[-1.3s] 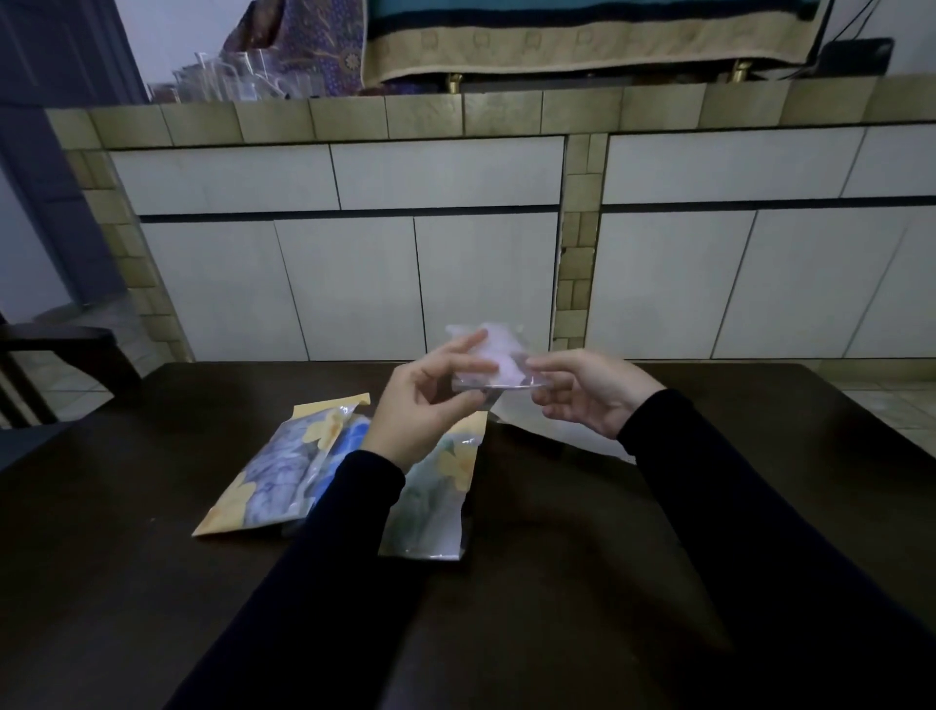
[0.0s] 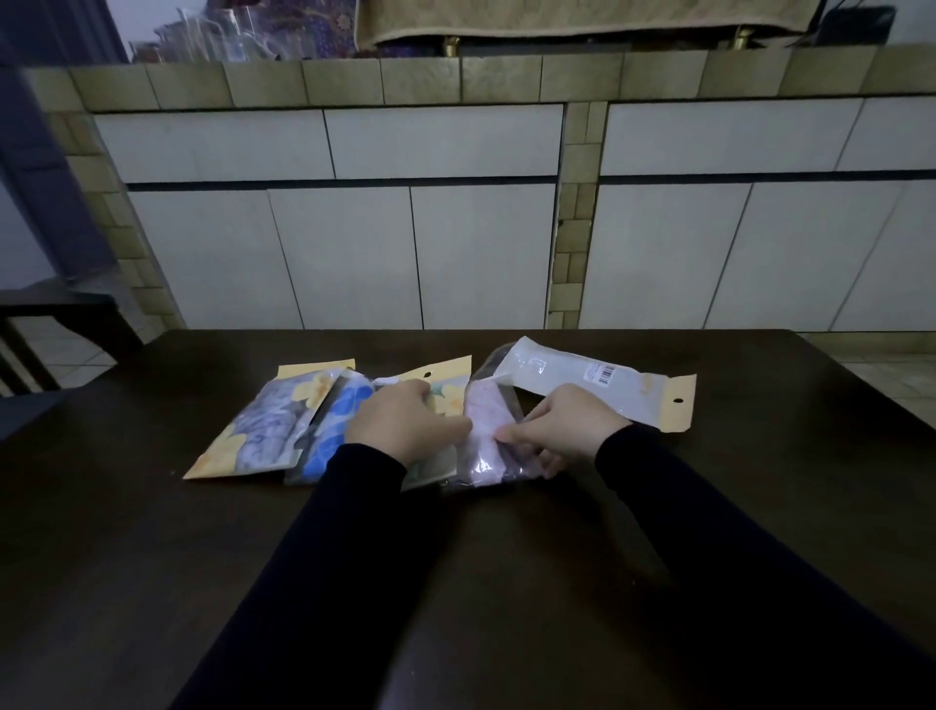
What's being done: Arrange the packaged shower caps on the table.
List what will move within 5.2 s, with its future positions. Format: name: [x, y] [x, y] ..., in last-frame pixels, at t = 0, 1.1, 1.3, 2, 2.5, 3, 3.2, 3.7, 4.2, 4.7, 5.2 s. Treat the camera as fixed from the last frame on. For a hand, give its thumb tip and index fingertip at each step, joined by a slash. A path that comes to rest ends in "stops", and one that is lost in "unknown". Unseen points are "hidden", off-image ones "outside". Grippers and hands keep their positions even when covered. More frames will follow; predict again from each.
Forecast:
yellow packet with blue-dotted shower cap: [597, 385] [618, 401] [638, 380] [631, 368] [631, 375] [620, 386] [616, 388] [598, 386] [615, 382] [629, 295] [599, 335]
yellow packet with green shower cap: [429, 417] [405, 424] stops
left hand: [460, 418]/[434, 386] [525, 368]/[516, 365] [549, 324]/[547, 326] [572, 314]/[522, 258] [580, 337]/[564, 331] [559, 321]/[545, 301] [542, 335]/[551, 317] [560, 351]/[547, 321] [573, 346]/[543, 293] [576, 311]/[591, 280] [565, 376]/[552, 325]
right hand: [496, 432]/[516, 447] [572, 364]/[578, 364] [582, 327]/[587, 334] [589, 293]/[579, 294] [579, 314]/[561, 306] [579, 310]/[581, 301] [574, 317]/[591, 305] [559, 332]/[565, 301] [593, 321]/[600, 299] [707, 244]/[632, 308] [589, 356]/[586, 361]

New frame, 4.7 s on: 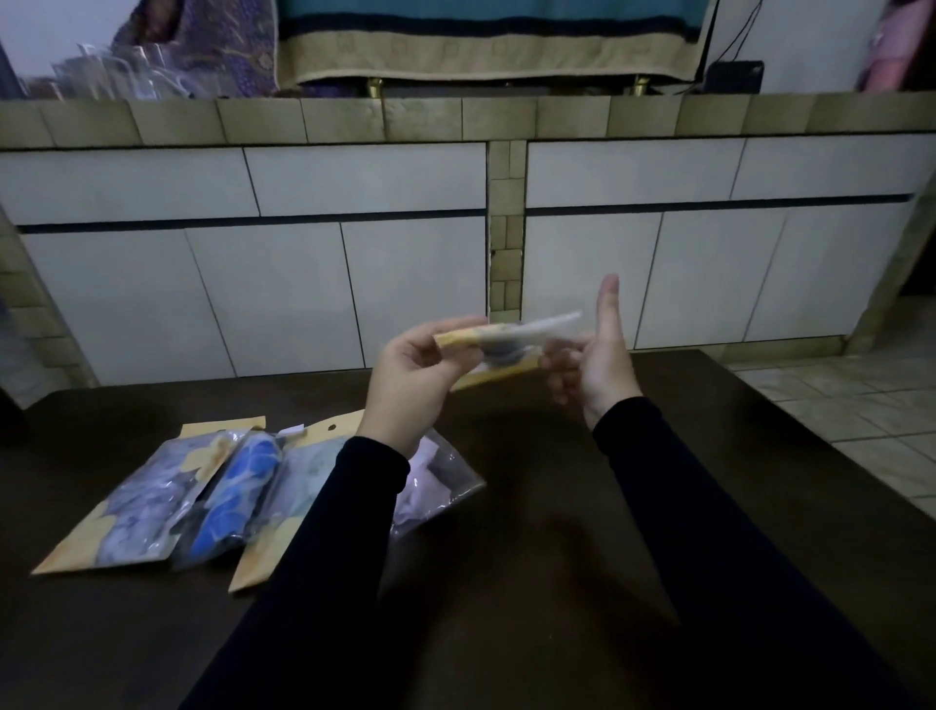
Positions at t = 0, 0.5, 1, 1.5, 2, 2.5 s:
yellow packet with blue-dotted shower cap: [505, 348] [492, 382] [517, 432] [491, 463] [483, 463] [488, 455]
yellow packet with green shower cap: [300, 490] [300, 490] [300, 490] [300, 490] [343, 479] [365, 470]
blue shower cap in clear bag: [235, 493] [235, 493] [235, 493] [235, 493] [221, 510] [312, 466]
yellow packet with purple shower cap: [151, 496] [151, 496] [151, 496] [151, 496] [151, 496] [213, 480]
left hand: [479, 354]/[489, 323] [481, 416]/[467, 364] [468, 515]/[433, 428] [433, 443]/[399, 394] [350, 442]/[314, 420] [320, 461]/[279, 456]
right hand: [597, 283]/[538, 346] [503, 394]/[504, 398] [525, 431]/[546, 422] [499, 441]/[519, 408] [448, 441]/[481, 434] [446, 453]/[486, 433]

